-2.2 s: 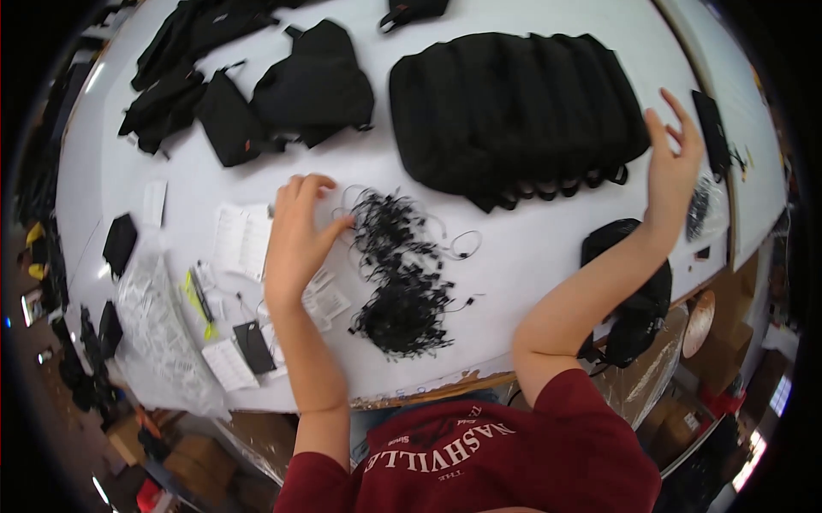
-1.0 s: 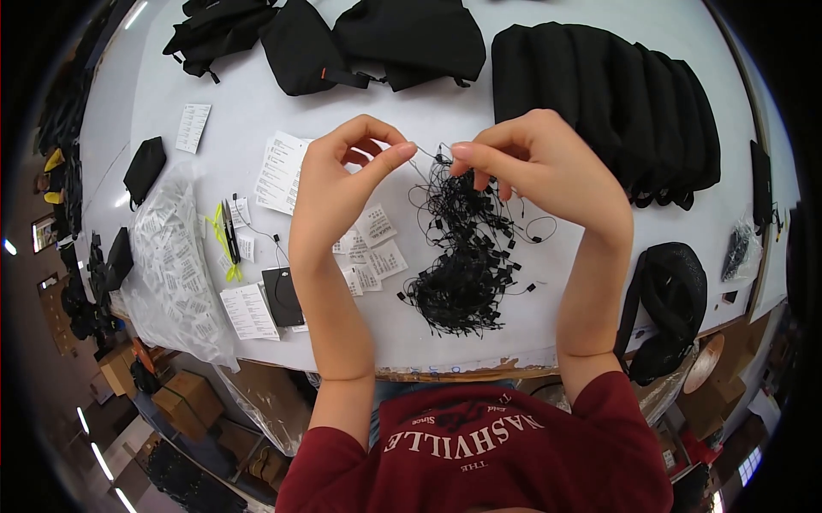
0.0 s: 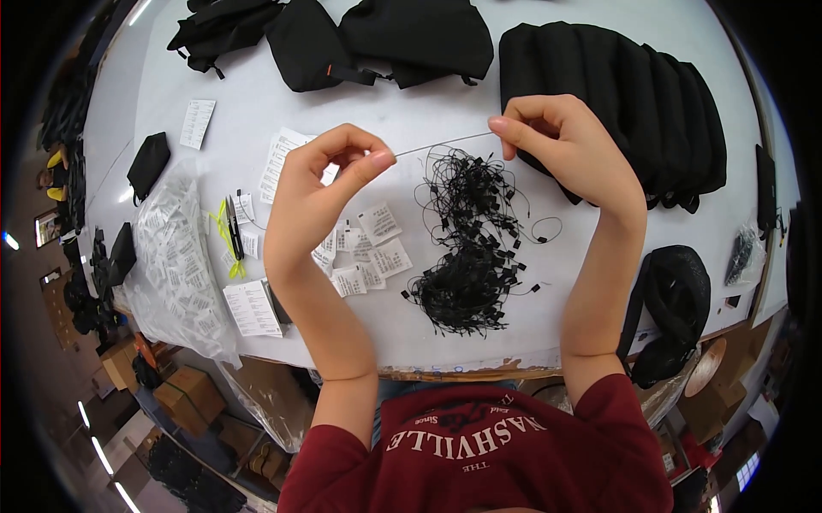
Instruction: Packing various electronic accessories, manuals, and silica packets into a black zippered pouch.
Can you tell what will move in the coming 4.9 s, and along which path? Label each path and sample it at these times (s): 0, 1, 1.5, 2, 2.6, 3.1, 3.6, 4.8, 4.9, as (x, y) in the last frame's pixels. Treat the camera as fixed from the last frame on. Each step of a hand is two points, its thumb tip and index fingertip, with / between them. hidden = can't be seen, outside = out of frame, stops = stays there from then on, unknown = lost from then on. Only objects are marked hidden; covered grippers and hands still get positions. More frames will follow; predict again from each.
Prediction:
black zippered pouch: (307, 46) (307, 46) (307, 46) (307, 46) (307, 46) (307, 46) (335, 83) stops
black and white hang tag booklet: (293, 164) (310, 164) (352, 150) (380, 151) (379, 181) (396, 137) (416, 135) hidden hidden
black tag string with snap lock: (443, 142) (399, 147) (445, 123) (418, 106) (388, 136) (407, 113) (404, 126) stops
left hand: (391, 155)/(382, 160) (338, 191)/(272, 135) (364, 149)/(350, 124) (387, 159)/(386, 131) (364, 125)/(374, 130) (347, 96)/(361, 83) (373, 128)/(370, 112) (396, 136)/(390, 133) (399, 137)/(393, 132)
right hand: (493, 121)/(510, 144) (405, 145)/(411, 152) (420, 120)/(429, 121) (422, 112)/(434, 108) (398, 147)/(405, 160) (416, 127)/(418, 133) (418, 129)/(416, 125) (428, 111)/(424, 112) (423, 113)/(424, 125)

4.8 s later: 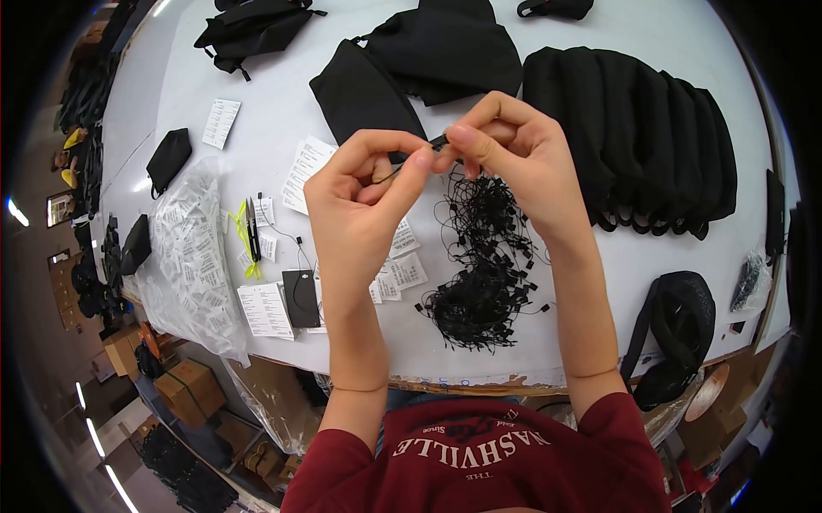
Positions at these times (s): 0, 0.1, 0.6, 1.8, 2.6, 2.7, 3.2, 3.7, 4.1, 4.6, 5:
black zippered pouch: (363, 96) (363, 97) (364, 98) (417, 142) (506, 169) (506, 171) (435, 104) (383, 84) (445, 149) (459, 155) (425, 177)
black and white hang tag booklet: hidden hidden hidden (522, 266) (504, 211) (501, 204) (488, 172) (636, 145) (698, 111) (620, 91) (668, 93)
black tag string with snap lock: (429, 147) (429, 150) (430, 149) hidden hidden hidden hidden hidden hidden (598, 148) (596, 152)
left hand: (423, 155)/(418, 151) (426, 156)/(420, 151) (424, 155)/(417, 152) (498, 285)/(497, 273) (451, 185)/(456, 163) (450, 184)/(459, 161) (395, 142)/(373, 137) (333, 129)/(312, 131) (444, 178)/(434, 164) (445, 189)/(444, 172) (400, 216)/(394, 200)
right hand: (455, 133)/(451, 133) (451, 135)/(450, 145) (448, 136)/(448, 148) (449, 146)/(448, 147) (552, 156)/(557, 141) (551, 159)/(553, 144) (506, 201)/(510, 92) (644, 139)/(613, 106) (690, 129)/(688, 112) (640, 78)/(615, 96) (684, 89)/(673, 132)

